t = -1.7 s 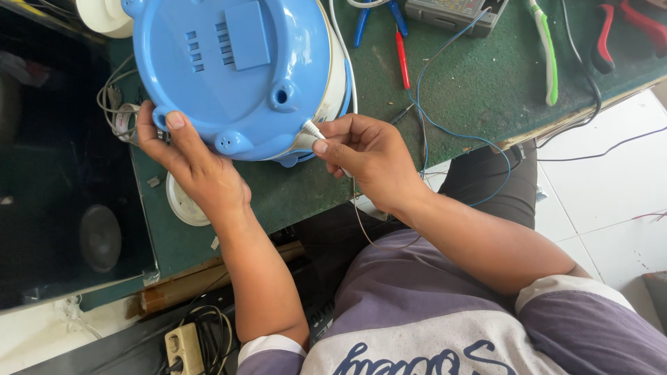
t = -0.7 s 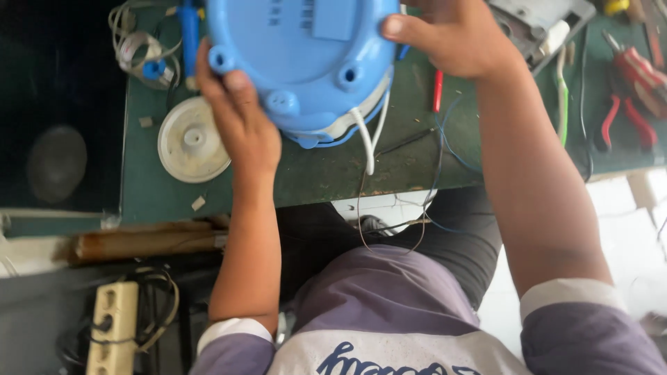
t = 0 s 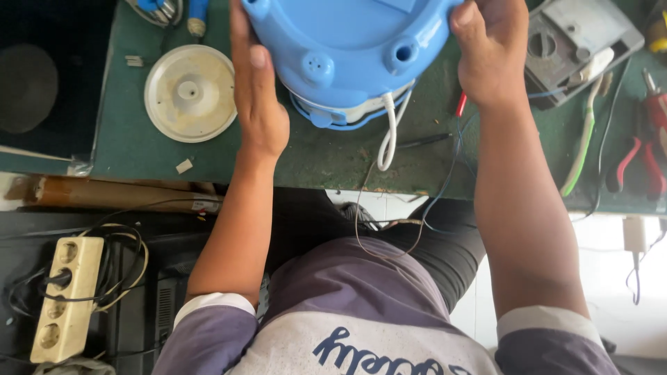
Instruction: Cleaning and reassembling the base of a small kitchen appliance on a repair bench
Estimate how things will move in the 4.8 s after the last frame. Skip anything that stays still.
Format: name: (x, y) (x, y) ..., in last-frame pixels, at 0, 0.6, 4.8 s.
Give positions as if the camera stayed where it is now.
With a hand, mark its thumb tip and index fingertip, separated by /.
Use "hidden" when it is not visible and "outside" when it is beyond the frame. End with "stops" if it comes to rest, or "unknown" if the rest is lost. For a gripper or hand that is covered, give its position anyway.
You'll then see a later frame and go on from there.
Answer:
blue and white rice cooker: (349, 44) outside outside
left hand: (256, 57)/outside (289, 95)/(234, 35) (242, 83)/(229, 24)
right hand: (461, 7)/(461, 14) outside outside

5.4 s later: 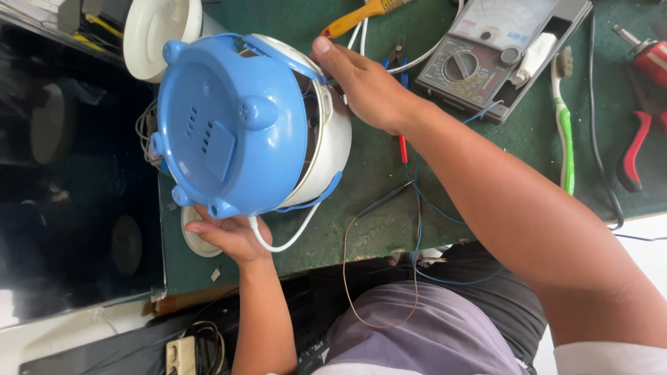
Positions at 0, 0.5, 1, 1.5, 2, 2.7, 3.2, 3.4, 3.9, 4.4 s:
blue and white rice cooker: (253, 125) (237, 140) (237, 177) (239, 153) (239, 160) (238, 158) (242, 173) (244, 176) (232, 185) (242, 212)
white power cord with plug: (287, 244) (287, 244) (287, 244) (287, 244) (351, 206) (329, 146) (329, 146) (329, 146) (335, 128) (333, 264)
left hand: (188, 231)/(185, 176) (177, 216)/(187, 162) (157, 225)/(178, 161) (152, 225)/(168, 168) (158, 216)/(168, 168) (160, 232)/(185, 169) (153, 197)/(177, 155) (150, 197)/(185, 152) (172, 283)/(101, 219) (229, 259)/(145, 209)
right hand: (321, 43)/(306, 75) (303, 64)/(295, 74) (327, 115)/(319, 104) (376, 87)/(342, 81) (388, 136)/(387, 150) (320, 95)/(324, 96) (341, 177)/(349, 151) (340, 215)/(353, 172) (375, 187)/(343, 149) (375, 245)/(357, 249)

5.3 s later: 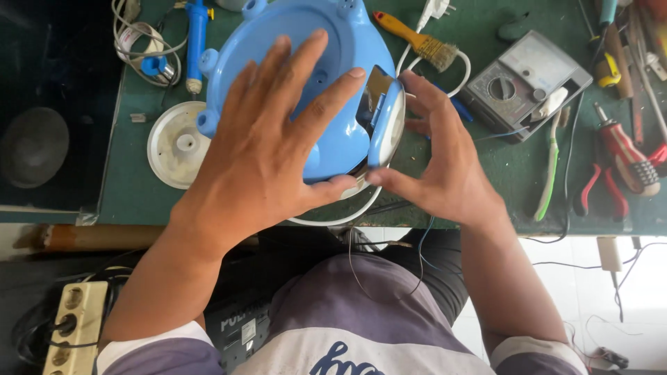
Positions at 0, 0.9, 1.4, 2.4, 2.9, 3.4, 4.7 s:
blue and white rice cooker: (307, 99) (306, 94) (306, 89) (308, 104) (297, 118) (306, 122) (301, 94)
white power cord with plug: (349, 217) (349, 217) (349, 217) (349, 217) (349, 217) (349, 217) (403, 136)
left hand: (351, 178)/(358, 76) (360, 180)/(363, 87) (360, 172)/(365, 91) (222, 197)/(173, 163) (217, 177)/(209, 129) (202, 117)/(234, 80) (210, 166)/(216, 123)
right hand: (371, 180)/(412, 76) (364, 170)/(402, 83) (369, 173)/(409, 87) (396, 18)/(335, 41) (397, 58)/(349, 53) (420, 89)/(386, 74) (407, 70)/(425, 40)

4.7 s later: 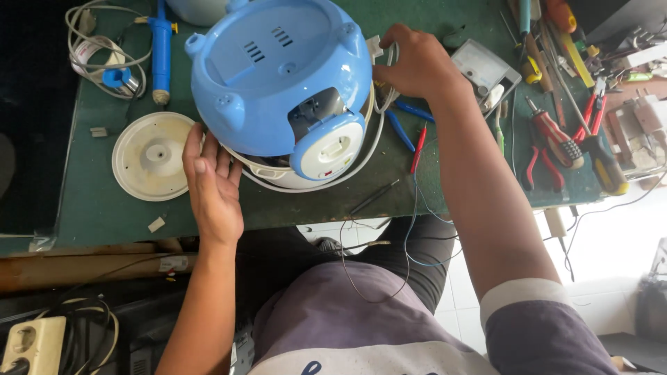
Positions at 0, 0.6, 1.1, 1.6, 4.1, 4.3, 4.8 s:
blue and white rice cooker: (283, 92) (283, 92) (283, 92) (283, 92) (298, 92) (297, 80) (303, 80)
white power cord with plug: (379, 125) (393, 97) (453, 147) (389, 278) (272, 236) stops
yellow-handled paintbrush: hidden (411, 35) (432, 46) stops
left hand: (198, 163)/(197, 126) (198, 178)/(203, 144) (209, 190)/(206, 174) (348, 313)/(360, 268) (274, 133)/(215, 56) (270, 125)/(211, 53) (287, 131)/(214, 58)
right hand: (374, 73)/(386, 47) (433, 40)/(435, 25) (576, 129)/(579, 99) outside (384, 57)/(354, 25) (389, 86)/(364, 4) (384, 87)/(366, 6)

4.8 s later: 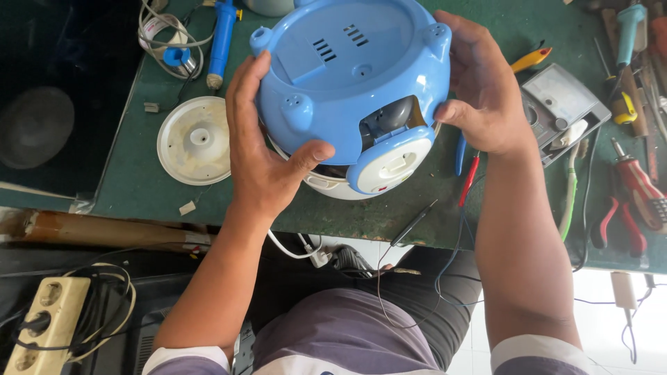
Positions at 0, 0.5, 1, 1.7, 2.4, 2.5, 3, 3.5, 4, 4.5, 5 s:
left hand: (325, 151)/(260, 59) (336, 142)/(267, 55) (336, 136)/(271, 56) (339, 151)/(274, 68) (355, 166)/(289, 74) (352, 164)/(286, 74) (348, 165)/(280, 79) (355, 171)/(285, 89) (376, 175)/(303, 101) (375, 173)/(306, 104) (365, 176)/(309, 117)
right hand: (445, 116)/(440, 20) (453, 97)/(442, 22) (450, 103)/(442, 23) (449, 107)/(444, 27) (452, 100)/(435, 26) (450, 100)/(435, 26) (443, 132)/(498, 14) (366, 182)/(451, 114) (372, 180)/(457, 116) (373, 182)/(459, 114) (372, 188)/(457, 113)

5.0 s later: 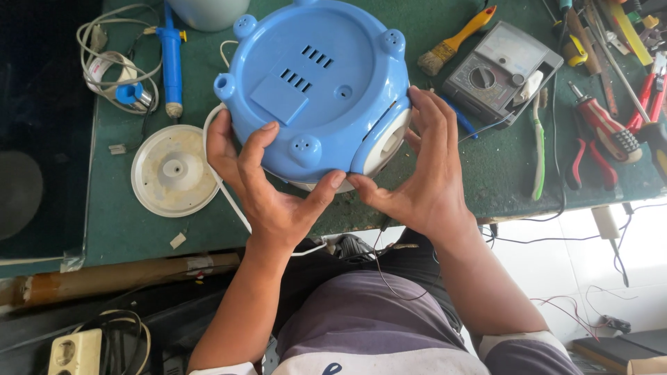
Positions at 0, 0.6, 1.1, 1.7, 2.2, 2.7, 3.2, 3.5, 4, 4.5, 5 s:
blue and white rice cooker: (317, 92) (320, 92) (326, 144) (326, 130) (314, 105) (311, 120) (305, 142) (315, 138) (319, 153) (322, 156) (330, 137)
left hand: (339, 173)/(272, 128) (379, 175)/(350, 108) unknown
right hand: (349, 182)/(413, 92) (390, 172)/(415, 87) (398, 147)/(391, 113) (414, 103)/(394, 65) (408, 82)/(368, 73) (402, 102)/(380, 83) (387, 142)/(377, 74) (398, 159)/(373, 84) (431, 226)/(427, 78) (415, 235)/(397, 89) (416, 218)/(413, 80)

